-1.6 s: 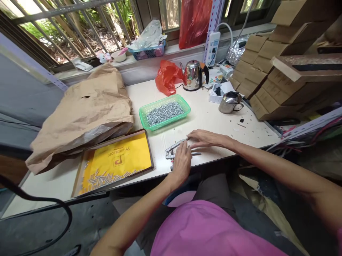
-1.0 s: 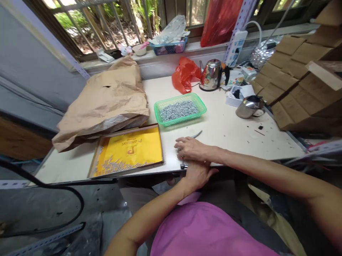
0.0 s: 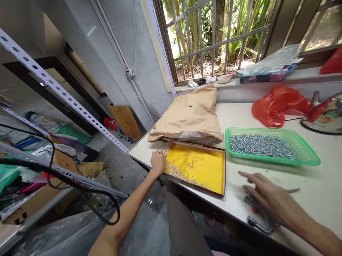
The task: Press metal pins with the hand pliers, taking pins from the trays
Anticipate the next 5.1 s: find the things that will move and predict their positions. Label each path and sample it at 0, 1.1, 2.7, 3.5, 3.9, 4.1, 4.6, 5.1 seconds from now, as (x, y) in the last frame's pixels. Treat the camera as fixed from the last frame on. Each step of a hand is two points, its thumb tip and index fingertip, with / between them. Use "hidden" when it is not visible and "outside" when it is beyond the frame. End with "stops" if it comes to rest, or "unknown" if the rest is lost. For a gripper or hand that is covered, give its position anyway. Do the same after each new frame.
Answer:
metal hand pliers: (263, 213) (263, 213) (263, 213) (263, 213) (266, 201) (265, 200) (266, 201) (261, 199)
small metal pin: hidden hidden hidden (198, 160) (256, 199) (257, 203) (258, 205) (257, 206)
left hand: (166, 156)/(165, 154) (174, 152)/(178, 148) unknown
right hand: (245, 185)/(238, 174) (225, 183)/(222, 186) (226, 183)/(221, 183) (272, 192)/(262, 182) (303, 222)/(291, 217) (301, 217)/(291, 215) (300, 218)/(295, 215) (286, 215)/(273, 183)

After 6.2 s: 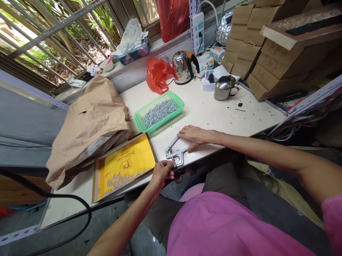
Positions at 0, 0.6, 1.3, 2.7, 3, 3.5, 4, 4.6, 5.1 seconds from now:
metal hand pliers: (175, 153) (177, 151) (187, 145) (172, 158) (171, 162) (171, 162) (177, 155) stops
left hand: (178, 160)/(173, 167) (179, 156)/(177, 151) (188, 149)/(185, 144) (165, 180)/(167, 178) (103, 181)/(108, 179) (113, 173)/(115, 174) (175, 157)/(172, 162) (177, 160)/(172, 168) (176, 161)/(172, 169)
right hand: (188, 152)/(179, 139) (187, 150)/(178, 141) (191, 148)/(191, 142) (170, 166)/(173, 167) (154, 126)/(154, 124) (185, 148)/(181, 145) (191, 151)/(191, 152) (193, 154)/(191, 152) (192, 153)/(180, 134)

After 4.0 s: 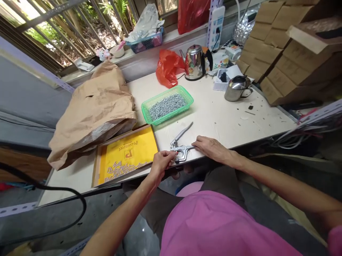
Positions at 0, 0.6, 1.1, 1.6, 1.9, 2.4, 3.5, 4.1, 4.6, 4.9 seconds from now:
metal hand pliers: (182, 149) (182, 148) (181, 148) (181, 148) (181, 148) (183, 147) (182, 148) (191, 139) (191, 141) (180, 143)
left hand: (179, 151)/(176, 156) (181, 155)/(175, 161) (179, 156)/(175, 162) (181, 156)/(175, 161) (183, 156)/(177, 160) (182, 155)/(177, 160) (181, 156)/(179, 150) (195, 149)/(192, 138) (194, 143)/(192, 142) (198, 150)/(198, 140)
right hand: (196, 147)/(195, 149) (197, 151)/(195, 149) (196, 150)/(186, 130) (196, 150)/(189, 133) (195, 148)/(188, 130) (194, 129)/(194, 132) (197, 148)/(194, 138) (200, 149)/(197, 139) (198, 142)/(197, 139) (198, 139)/(194, 131)

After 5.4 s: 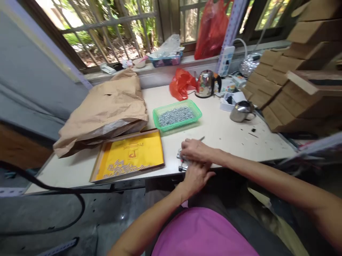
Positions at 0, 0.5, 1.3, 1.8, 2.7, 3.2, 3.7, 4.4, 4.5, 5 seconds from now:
metal hand pliers: (183, 159) (189, 158) (189, 159) (188, 152) (192, 153) (192, 152) (192, 152) (193, 151) (197, 151) (203, 149)
small metal pin: hidden hidden hidden (132, 154) (190, 157) (189, 157) (190, 157) hidden hidden hidden
left hand: (216, 174)/(214, 162) (218, 173)/(215, 161) (123, 165)/(124, 167) (133, 155)/(132, 157) (194, 156)/(187, 162) (194, 158)/(187, 162) (192, 157)/(187, 162) (193, 155)/(191, 152) (198, 156)/(197, 147) (205, 155)/(204, 145)
right hand: (187, 156)/(187, 156) (169, 137)/(168, 135) (194, 150)/(189, 146) (201, 156)/(197, 157) (207, 154)/(203, 155) (204, 155)/(201, 149) (205, 155)/(200, 139) (206, 154)/(204, 146) (205, 154)/(204, 145) (208, 154)/(207, 145)

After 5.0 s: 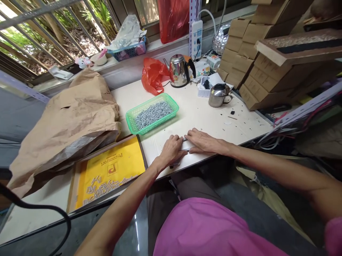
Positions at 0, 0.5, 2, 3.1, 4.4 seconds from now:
metal hand pliers: (184, 146) (183, 147) hidden (171, 153) (172, 152)
small metal pin: hidden hidden hidden (148, 161) (168, 157)
left hand: (187, 152)/(184, 142) (185, 148)/(183, 147) (96, 185)/(101, 183) (147, 159)/(147, 161) (169, 159)/(166, 164)

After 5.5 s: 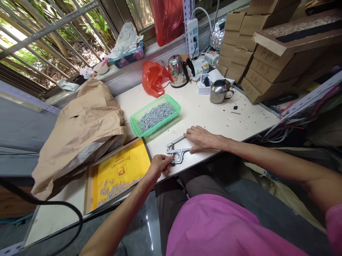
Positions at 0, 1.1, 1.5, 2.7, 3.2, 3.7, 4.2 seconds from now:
metal hand pliers: (176, 151) (188, 144) (186, 142) (174, 157) (177, 156) (177, 152) (177, 152)
small metal pin: hidden hidden hidden hidden hidden (130, 169) (173, 157)
left hand: (175, 156)/(170, 164) (190, 147)/(186, 144) (189, 145)/(186, 143) (111, 185)/(115, 184) (109, 190)/(111, 190) (130, 170)/(131, 171) (176, 155)/(171, 163)
right hand: (191, 152)/(187, 139) (193, 146)/(193, 143) (191, 143)/(191, 141) (171, 161)/(172, 165) (159, 118)/(155, 110) (192, 151)/(190, 151) (194, 149)/(190, 150)

